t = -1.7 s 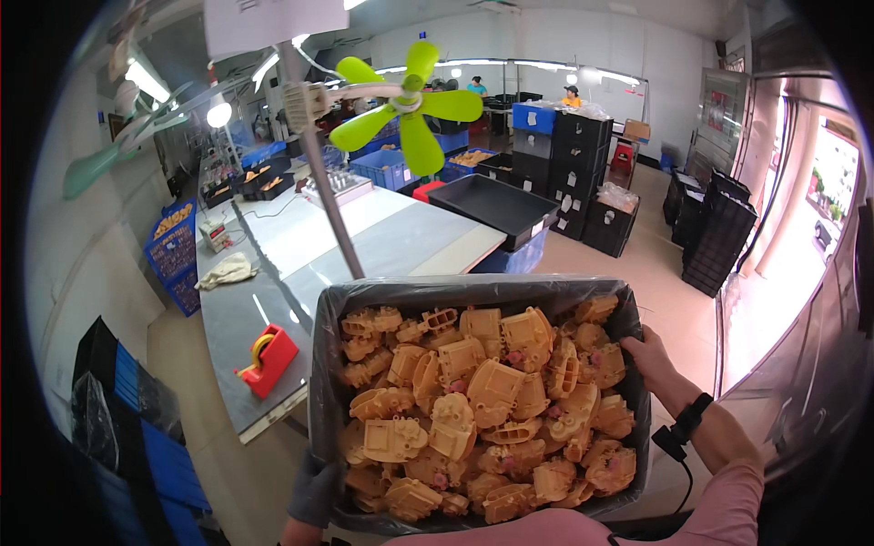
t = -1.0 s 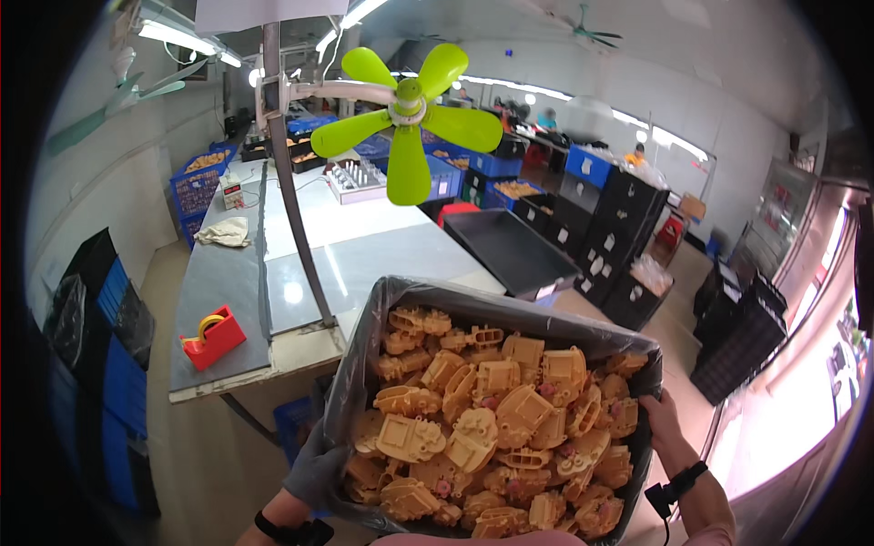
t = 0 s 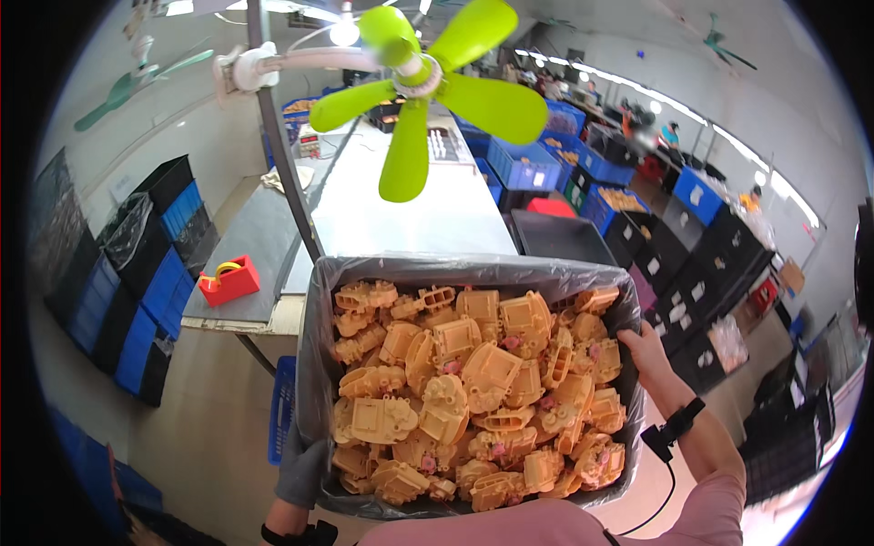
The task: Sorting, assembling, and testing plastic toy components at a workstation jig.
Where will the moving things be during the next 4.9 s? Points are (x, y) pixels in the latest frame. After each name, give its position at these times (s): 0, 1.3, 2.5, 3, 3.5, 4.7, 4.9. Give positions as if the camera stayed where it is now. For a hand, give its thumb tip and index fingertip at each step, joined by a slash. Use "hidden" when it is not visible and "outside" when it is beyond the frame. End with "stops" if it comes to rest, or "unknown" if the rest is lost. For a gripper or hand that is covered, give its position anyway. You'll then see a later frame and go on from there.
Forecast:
plastic-lined gray crate of toy parts: (471, 389) (463, 380) (459, 352) (443, 287) (454, 295) stops
left hand: (324, 443)/(312, 410) (369, 503)/(346, 485) (476, 461)/(451, 442) (451, 342)/(439, 339) (502, 492)/(497, 483) (697, 354)/(691, 348) (686, 336)/(676, 333)
right hand: (621, 332)/(616, 321) (624, 391)/(617, 417) (576, 307)/(569, 318) (602, 468)/(592, 467) outside (680, 459)/(677, 460) (698, 399)/(697, 399)

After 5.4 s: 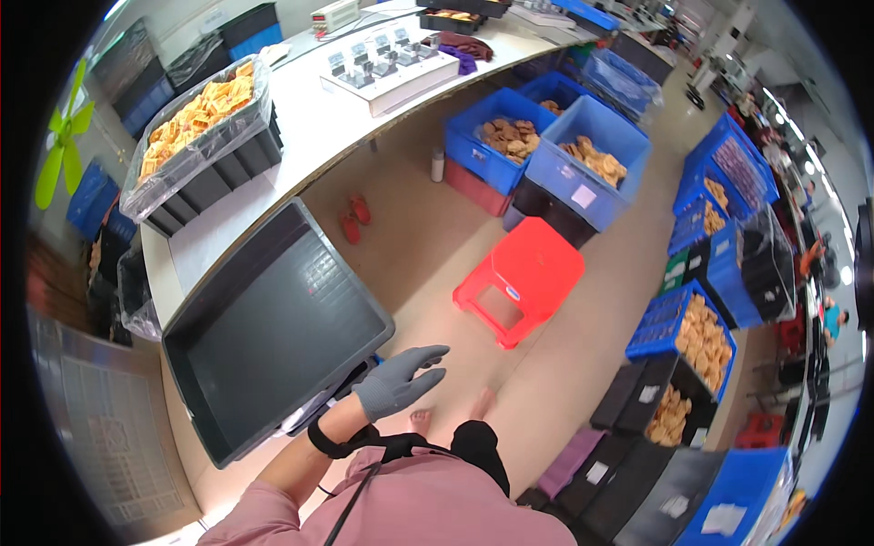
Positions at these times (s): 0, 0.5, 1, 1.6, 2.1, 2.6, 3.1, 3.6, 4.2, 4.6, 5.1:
plastic-lined gray crate of toy parts: (205, 143) (205, 143) (205, 143) (205, 143) (209, 149) (210, 160) (227, 186) (212, 171) (211, 177) (203, 165) (181, 157)
left hand: (442, 372)/(442, 349) (389, 320)/(376, 305) (318, 280)/(307, 272) (256, 170)/(239, 177) (132, 196)/(115, 218) (128, 226)/(117, 232) (144, 217)/(142, 233) (133, 202)/(135, 225) (139, 206)/(137, 220) (139, 201)/(138, 207) (135, 220)/(125, 230)
right hand: (525, 497)/(518, 498) (581, 310)/(577, 313) (455, 201)/(456, 209) (327, 77)/(324, 85) (280, 59)/(283, 75) (261, 71)/(270, 81) (232, 71)/(240, 80) (226, 82)/(232, 83) (220, 83)/(220, 82) (224, 70)/(223, 69) (207, 50)/(208, 48)

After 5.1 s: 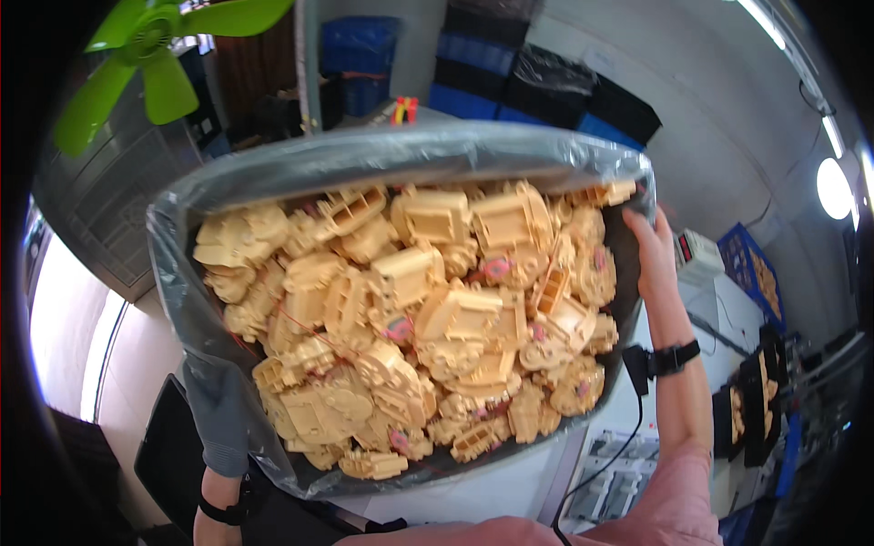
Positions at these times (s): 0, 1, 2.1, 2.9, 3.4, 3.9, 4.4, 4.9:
plastic-lined gray crate of toy parts: (410, 307) (426, 305) (485, 248) (466, 280) (454, 292) (384, 333) stops
small bunch of tan toy gearboxes: hidden hidden hidden hidden hidden (287, 488) (274, 466) (281, 462)
left hand: (233, 372)/(211, 348) (322, 459)/(323, 443) (323, 417)/(317, 388) (292, 425)/(301, 415) (290, 418)/(294, 407) (301, 414)/(307, 403) (259, 471)/(256, 411) (304, 513)/(300, 460)
right hand: (631, 215)/(632, 199) (641, 200)/(643, 196) (675, 232)/(671, 231) (675, 252)/(670, 249) (671, 255)/(668, 252) (647, 393)/(660, 370) outside outside

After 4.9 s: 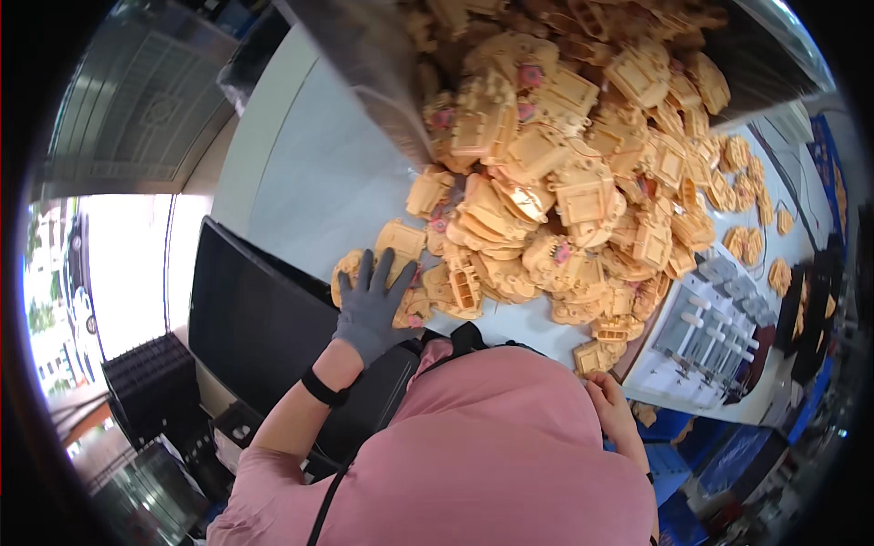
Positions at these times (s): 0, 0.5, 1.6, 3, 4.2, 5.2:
tan plastic toy gearbox: hidden (777, 272) (777, 272) (777, 272) (779, 272) (696, 211)
small bunch of tan toy gearboxes: (382, 273) (374, 260) (370, 257) (389, 272) stops
left hand: (412, 331)/(406, 262) (405, 313)/(403, 247) (463, 318)/(424, 244) (443, 356)/(440, 338) (506, 358)/(482, 345) (505, 359)/(475, 339)
right hand: (588, 384)/(584, 380) (570, 373)/(562, 357) (562, 356)/(559, 344) (565, 407)/(563, 399) (766, 287)/(779, 278) (711, 230)/(703, 197)

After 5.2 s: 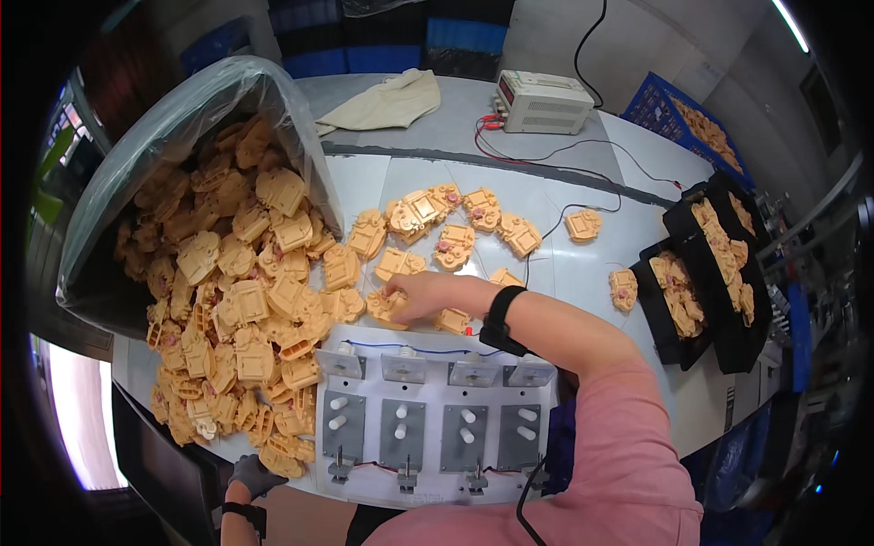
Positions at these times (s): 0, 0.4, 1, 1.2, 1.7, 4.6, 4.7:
tan plastic toy gearbox: (583, 225) (582, 230) (447, 245) (383, 290) (371, 280) stops
left hand: (284, 481)/(266, 467) (285, 484)/(269, 469) (289, 484)/(266, 470) (289, 479)/(271, 466) (286, 480)/(273, 466) (251, 475)/(248, 460) (253, 478)/(251, 463)
right hand: (403, 318)/(397, 285) (571, 237)/(589, 205) (456, 268)/(449, 227) (390, 312)/(370, 276) (612, 291)/(628, 270) (452, 539)/(458, 530) (460, 539)/(465, 530)

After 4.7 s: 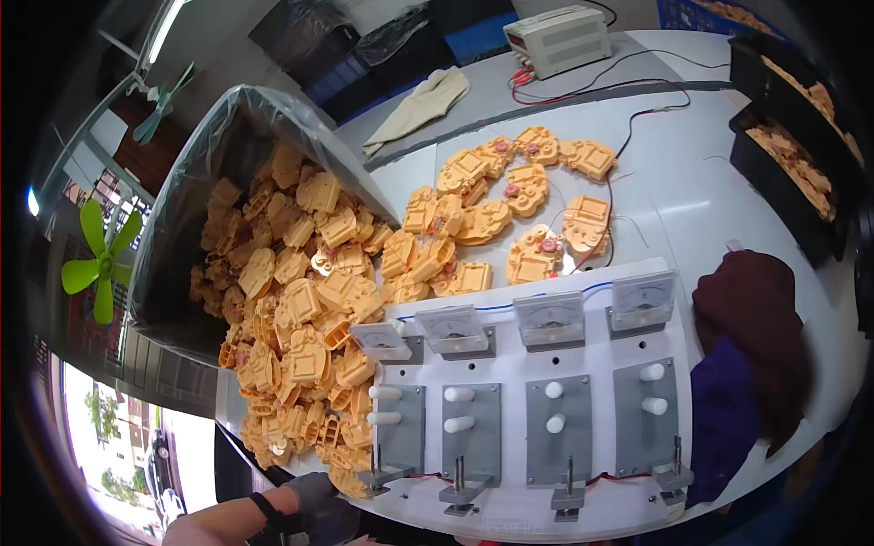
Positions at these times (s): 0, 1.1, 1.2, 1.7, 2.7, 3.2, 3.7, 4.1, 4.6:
red plastic stool: hidden (539, 477) (539, 471) (512, 507) stops
tan plastic toy gearbox: (351, 480) (351, 480) (351, 480) (351, 480) (363, 485) (358, 526) (372, 530) (338, 518) (322, 440)
left hand: (343, 502)/(345, 488) (358, 497)/(343, 478) (358, 496)/(344, 477) (366, 501)/(349, 484) (384, 496)/(347, 481) (387, 535)/(340, 528) (411, 535)/(371, 531) (313, 523)/(314, 473) (292, 434)/(310, 420)
right hand: outside (625, 499)/(628, 493) (629, 493)/(631, 488) outside/(536, 540) (452, 526)/(445, 520) (424, 538)/(416, 506) outside/(394, 511) (418, 503)/(414, 477) (413, 475)/(405, 451)

